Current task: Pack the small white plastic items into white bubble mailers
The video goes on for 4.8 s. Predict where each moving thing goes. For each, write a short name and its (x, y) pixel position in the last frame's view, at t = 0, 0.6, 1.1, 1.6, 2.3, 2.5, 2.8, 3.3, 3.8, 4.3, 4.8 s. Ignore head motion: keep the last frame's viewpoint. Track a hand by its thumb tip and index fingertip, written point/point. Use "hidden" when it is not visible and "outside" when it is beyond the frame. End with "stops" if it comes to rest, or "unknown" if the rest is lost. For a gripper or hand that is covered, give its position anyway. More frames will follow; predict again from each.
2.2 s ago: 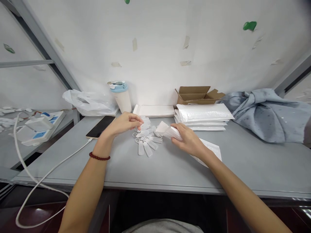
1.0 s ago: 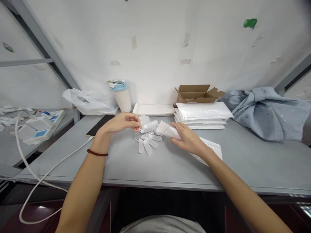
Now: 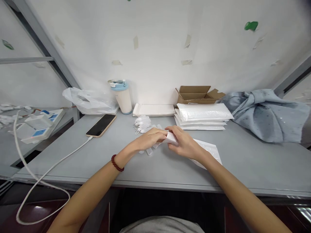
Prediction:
white bubble mailer: (190, 144) (189, 145) (191, 151) (196, 148) (206, 146) (210, 143) (214, 138) stops
white bubble mailer: (154, 109) (154, 109) (154, 109) (154, 109) (154, 109) (154, 109) (154, 109) (154, 109) (156, 106) (154, 97) (168, 115)
left hand: (165, 137)/(159, 142) (161, 129)/(158, 134) (168, 128)/(167, 135) (170, 136)/(178, 138) (178, 141)/(177, 144) (188, 144)/(187, 147) (190, 139)/(189, 144) (166, 120)/(162, 122) (155, 111)/(157, 111) (149, 103)/(153, 98) (144, 110)/(147, 107)
right hand: (170, 144)/(164, 132) (171, 133)/(170, 125) (170, 134)/(172, 132) (176, 128)/(175, 128) (196, 128)/(197, 130) (201, 125)/(200, 128) (200, 122)/(198, 125) (194, 126)/(194, 129) (190, 125)/(191, 130) (190, 120)/(190, 114) (192, 127)/(178, 122)

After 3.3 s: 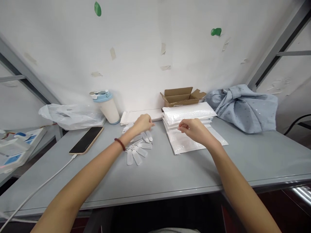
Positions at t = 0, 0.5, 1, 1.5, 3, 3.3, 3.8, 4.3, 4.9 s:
white bubble mailer: (140, 115) (143, 113) (139, 105) (150, 123) (163, 147) (168, 142) stops
small white plastic tag: hidden hidden hidden hidden hidden (129, 127) (130, 127) (140, 137) hidden
left hand: (155, 125)/(151, 128) (143, 118)/(146, 117) (134, 111)/(139, 106) (128, 120)/(132, 116) (147, 145)/(145, 146) (122, 129)/(120, 132) (123, 129)/(122, 132) (135, 137)/(134, 139) (122, 130)/(119, 134)
right hand: (181, 129)/(181, 132) (177, 129)/(178, 133) (175, 124)/(175, 117) (176, 131)/(162, 128) (161, 153)/(152, 134) (164, 145)/(158, 131) (163, 149)/(157, 134) (162, 150)/(156, 136) (163, 147)/(157, 134)

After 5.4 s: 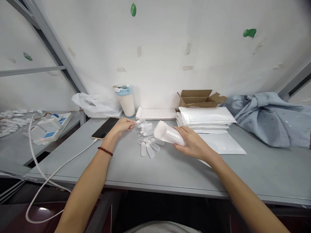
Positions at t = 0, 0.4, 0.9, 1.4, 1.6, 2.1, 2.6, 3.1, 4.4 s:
white bubble mailer: (185, 140) (185, 140) (183, 143) (184, 140) (185, 140) (185, 140) (185, 141) (190, 146) (193, 137)
small white plastic tag: (141, 121) (139, 113) (159, 136) hidden hidden hidden hidden hidden hidden
small white plastic tag: hidden hidden hidden (145, 125) (145, 125) (145, 126) (155, 135) hidden hidden
left hand: (138, 124)/(134, 126) (135, 117)/(132, 121) (156, 136)/(151, 140) (142, 123)/(142, 125) (135, 126)/(130, 131) (141, 128)/(135, 131) (152, 135)/(149, 138) (161, 146)/(156, 148) (161, 126)/(161, 135)
right hand: (176, 144)/(171, 132) (176, 144)/(171, 131) (174, 148)/(167, 135) (176, 144)/(171, 131) (177, 142)/(172, 129) (178, 142)/(172, 131) (176, 145)/(170, 134) (174, 149)/(166, 137) (176, 139)/(166, 134)

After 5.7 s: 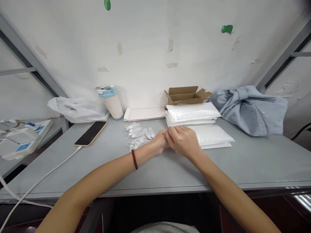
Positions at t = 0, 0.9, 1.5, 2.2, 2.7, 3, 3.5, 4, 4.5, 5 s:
white bubble mailer: (145, 113) (145, 113) (146, 112) (135, 109) (150, 117) (153, 118) (172, 132) (181, 132) (185, 134) (185, 135)
left hand: (174, 135)/(173, 139) (141, 119)/(140, 119) (142, 115)/(145, 116) (130, 112)/(135, 109) (148, 124)/(150, 118) (128, 115)/(130, 113) (149, 133)/(151, 131) (146, 125)/(145, 132) (124, 127)/(126, 126) (130, 129)/(130, 128)
right hand: (169, 130)/(172, 137) (186, 123)/(185, 126) (181, 123)/(181, 127) (180, 122)/(180, 117) (176, 124)/(167, 121) (178, 123)/(168, 118) (163, 143)/(162, 118) (172, 132)/(170, 122) (174, 134)/(172, 124) (174, 136)/(173, 128)

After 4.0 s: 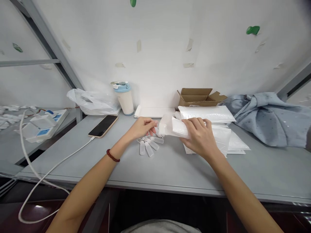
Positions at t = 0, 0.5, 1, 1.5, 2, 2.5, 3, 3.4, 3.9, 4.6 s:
white bubble mailer: (195, 133) (198, 136) (198, 137) (198, 137) (196, 138) (194, 139) (195, 138) (195, 138) (193, 138) (190, 138)
small bunch of white plastic tags: hidden (142, 121) (143, 121) (143, 121) (146, 116) (143, 120) (142, 130) (152, 122) (153, 131) (145, 125)
left hand: (158, 123)/(156, 130) (135, 123)/(136, 122) (140, 126)/(140, 125) (139, 125)/(140, 124) (144, 117)/(143, 118) (148, 118)/(149, 118) (141, 133)/(137, 135) (144, 124)/(143, 127) (146, 131)/(144, 133) (149, 121)/(149, 125)
right hand: (184, 133)/(182, 122) (185, 135)/(184, 125) (185, 137)/(184, 129) (185, 136)/(184, 128) (183, 139)/(182, 130) (181, 140)/(181, 131) (182, 137)/(182, 130) (182, 138)/(181, 130) (180, 140)/(180, 131) (179, 139)/(177, 131)

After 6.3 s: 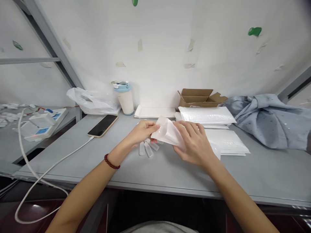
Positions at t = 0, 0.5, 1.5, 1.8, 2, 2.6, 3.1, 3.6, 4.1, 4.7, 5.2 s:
white bubble mailer: (187, 137) (207, 123) (232, 128) (220, 134) stops
white bubble mailer: (155, 112) (155, 112) (155, 112) (155, 112) (155, 112) (155, 112) (156, 111) (149, 106) (169, 117) (179, 125) (190, 135)
left hand: (163, 126)/(159, 134) (164, 124)/(164, 130) (189, 136)/(182, 139) (194, 139)/(189, 138) (191, 136)/(186, 138) (150, 117)/(148, 117) (152, 113)/(154, 115) (142, 109)/(146, 108) (153, 116)/(155, 114) (154, 125)/(156, 122) (164, 133)/(163, 135)
right hand: (177, 143)/(173, 126) (186, 135)/(173, 128) (188, 141)/(181, 137) (186, 142)/(179, 139) (184, 141)/(178, 139) (182, 133)/(178, 132) (182, 133)/(178, 132) (182, 131)/(179, 124) (191, 127)/(182, 122) (183, 134)/(185, 114) (180, 137)/(178, 122)

